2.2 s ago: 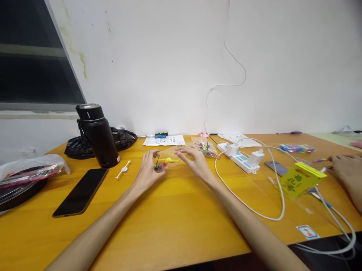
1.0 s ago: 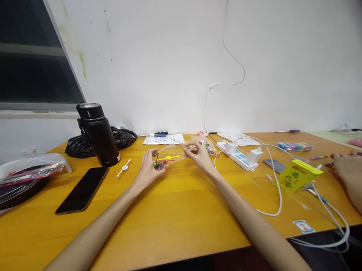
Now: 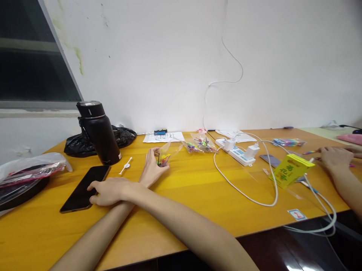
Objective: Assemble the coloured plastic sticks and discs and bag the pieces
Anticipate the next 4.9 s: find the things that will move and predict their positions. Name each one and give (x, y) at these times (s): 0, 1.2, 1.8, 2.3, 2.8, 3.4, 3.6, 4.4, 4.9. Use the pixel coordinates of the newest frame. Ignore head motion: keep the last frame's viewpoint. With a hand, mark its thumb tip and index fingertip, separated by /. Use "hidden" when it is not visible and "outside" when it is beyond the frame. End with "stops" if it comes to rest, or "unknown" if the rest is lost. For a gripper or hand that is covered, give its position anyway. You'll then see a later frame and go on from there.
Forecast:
white plastic stick with disc: (126, 166) hidden (183, 124) (183, 130) (166, 143) (160, 148) (158, 148) (165, 154) (159, 163)
left hand: (167, 163)/(161, 150) (166, 163)/(160, 151) (166, 161)/(160, 150) (167, 160)/(160, 150) (168, 159)/(161, 148) (167, 158)/(160, 148) (167, 156)/(158, 149) (172, 162)/(169, 151) (170, 167)/(166, 156)
right hand: (88, 201)/(87, 190) (128, 161)/(122, 164) (186, 118)/(187, 117) (185, 125)/(183, 127) (173, 136)/(168, 138) (168, 131)/(166, 134) (168, 139)/(165, 135) (173, 136)/(168, 137) (169, 169)/(168, 162)

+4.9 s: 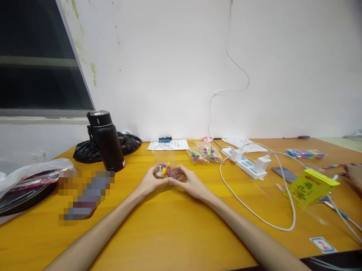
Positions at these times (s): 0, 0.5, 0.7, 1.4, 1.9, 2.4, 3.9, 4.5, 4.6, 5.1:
clear bag of coloured pieces: (164, 169) (167, 170) (168, 169) (174, 178) (173, 185) (173, 187) (175, 190) (175, 191) stops
white plastic stick with disc: (160, 173) (162, 173) (164, 171) (169, 182) (167, 186) (166, 189) (167, 189) stops
left hand: (172, 177)/(168, 165) (170, 177)/(169, 165) (171, 178)/(170, 166) (171, 181)/(170, 169) (171, 179)/(171, 167) (168, 172)/(170, 171) (162, 166)/(164, 169) (165, 169)/(165, 161) (165, 169)/(166, 162) (167, 172)/(166, 166)
right hand: (171, 179)/(170, 171) (176, 176)/(175, 171) (175, 177)/(176, 171) (176, 173)/(178, 171) (180, 167)/(180, 167) (182, 165)/(180, 158) (185, 166)/(182, 164) (183, 166)/(184, 163) (183, 166)/(184, 163) (179, 169)/(178, 169)

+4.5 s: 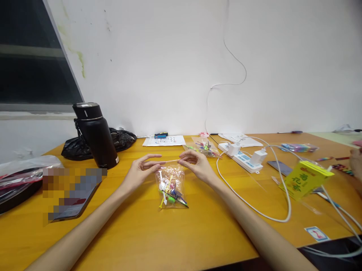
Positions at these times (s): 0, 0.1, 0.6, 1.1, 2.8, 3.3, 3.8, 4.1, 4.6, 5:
clear bag of coloured pieces: (171, 187) (172, 187) (171, 189) (170, 189) hidden (194, 144) (199, 144) stops
left hand: (161, 164)/(161, 156) (161, 164)/(162, 158) (163, 167)/(162, 161) (162, 167)/(163, 165) (160, 169)/(161, 169) (159, 169)/(161, 169) (157, 167)/(158, 167) (157, 167)/(153, 174) (158, 174)/(146, 177) (155, 175)/(143, 174)
right hand: (180, 161)/(181, 158) (180, 161)/(180, 158) (176, 165)/(175, 165) (176, 165)/(173, 163) unknown

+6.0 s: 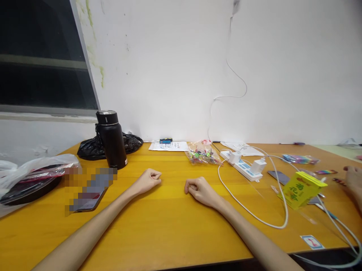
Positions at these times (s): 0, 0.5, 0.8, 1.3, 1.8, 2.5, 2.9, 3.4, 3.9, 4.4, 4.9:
clear bag of coloured pieces: (201, 151) (201, 151) (201, 151) (201, 151) (197, 155) (151, 152) (152, 151) (151, 152) (151, 152) (151, 152) hidden
pile of filled clear bags: (204, 155) (204, 155) (204, 155) (202, 154) (198, 158) (151, 155) stops
left hand: (158, 181)/(152, 177) (158, 181)/(153, 178) (163, 181)/(157, 179) (188, 159)/(186, 156) (192, 160)/(192, 153) (144, 158)/(142, 150) (145, 154)/(140, 146) (166, 163)/(167, 169) (165, 175)/(168, 177) (165, 174)/(168, 176) (160, 169)/(165, 161)
right hand: (192, 190)/(187, 194) (192, 189)/(187, 193) (193, 181)/(189, 183) (215, 150)/(213, 148) (208, 156)/(205, 152) (162, 155)/(161, 147) (164, 152)/(165, 144) (195, 163)/(189, 162) (192, 168)/(187, 170) (185, 164)/(181, 165) (167, 159)/(167, 163)

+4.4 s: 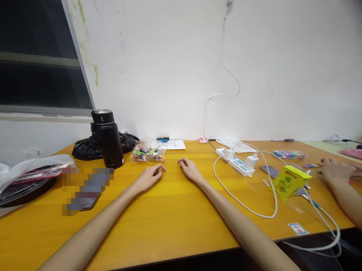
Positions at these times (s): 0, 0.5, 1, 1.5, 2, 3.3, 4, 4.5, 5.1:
clear bag of coloured pieces: hidden (160, 155) (166, 155) (186, 154) (167, 153) (169, 163) (173, 162) (170, 165) (166, 166)
left hand: (162, 172)/(166, 173) (157, 167)/(163, 159) (156, 170)/(157, 154) (156, 171)/(161, 158) (164, 161)/(165, 157) (168, 169)/(166, 160) (160, 161)/(160, 158) (160, 160)/(161, 153) (159, 158)/(161, 153)
right hand: (182, 161)/(178, 163) (164, 157)/(165, 161) (171, 152)/(170, 155) (192, 154)/(191, 157) (178, 161)/(176, 164) (185, 157)/(181, 157) (190, 153)/(191, 153) (183, 162)/(178, 160) (177, 173)/(173, 163)

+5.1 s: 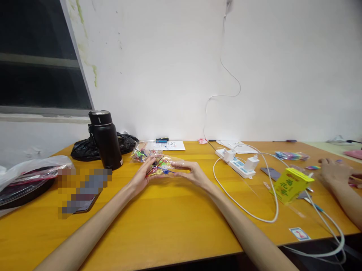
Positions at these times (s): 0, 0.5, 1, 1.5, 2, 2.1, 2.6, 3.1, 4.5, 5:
clear bag of coloured pieces: (164, 168) (164, 168) (164, 169) (167, 169) (167, 169) (168, 168) (167, 167) (167, 165) (163, 161) (156, 155)
green and blue plastic sticks: hidden hidden hidden hidden hidden hidden (167, 168) (174, 163) (183, 156) (180, 172)
left hand: (157, 160)/(159, 155) (157, 160)/(162, 155) (158, 161)/(162, 156) (159, 162)/(163, 156) (160, 162)/(163, 157) (159, 162)/(163, 156) (160, 162)/(163, 156) (157, 160)/(160, 154) (152, 158)/(153, 153) (144, 153)/(146, 149)
right hand: (175, 175)/(171, 165) (174, 176)/(169, 167) (175, 174)/(171, 168) (175, 171)/(173, 166) (175, 172)/(173, 165) (175, 172)/(173, 164) (175, 170)/(173, 164) (181, 164)/(181, 162) (193, 156)/(193, 155) (187, 168)/(187, 168)

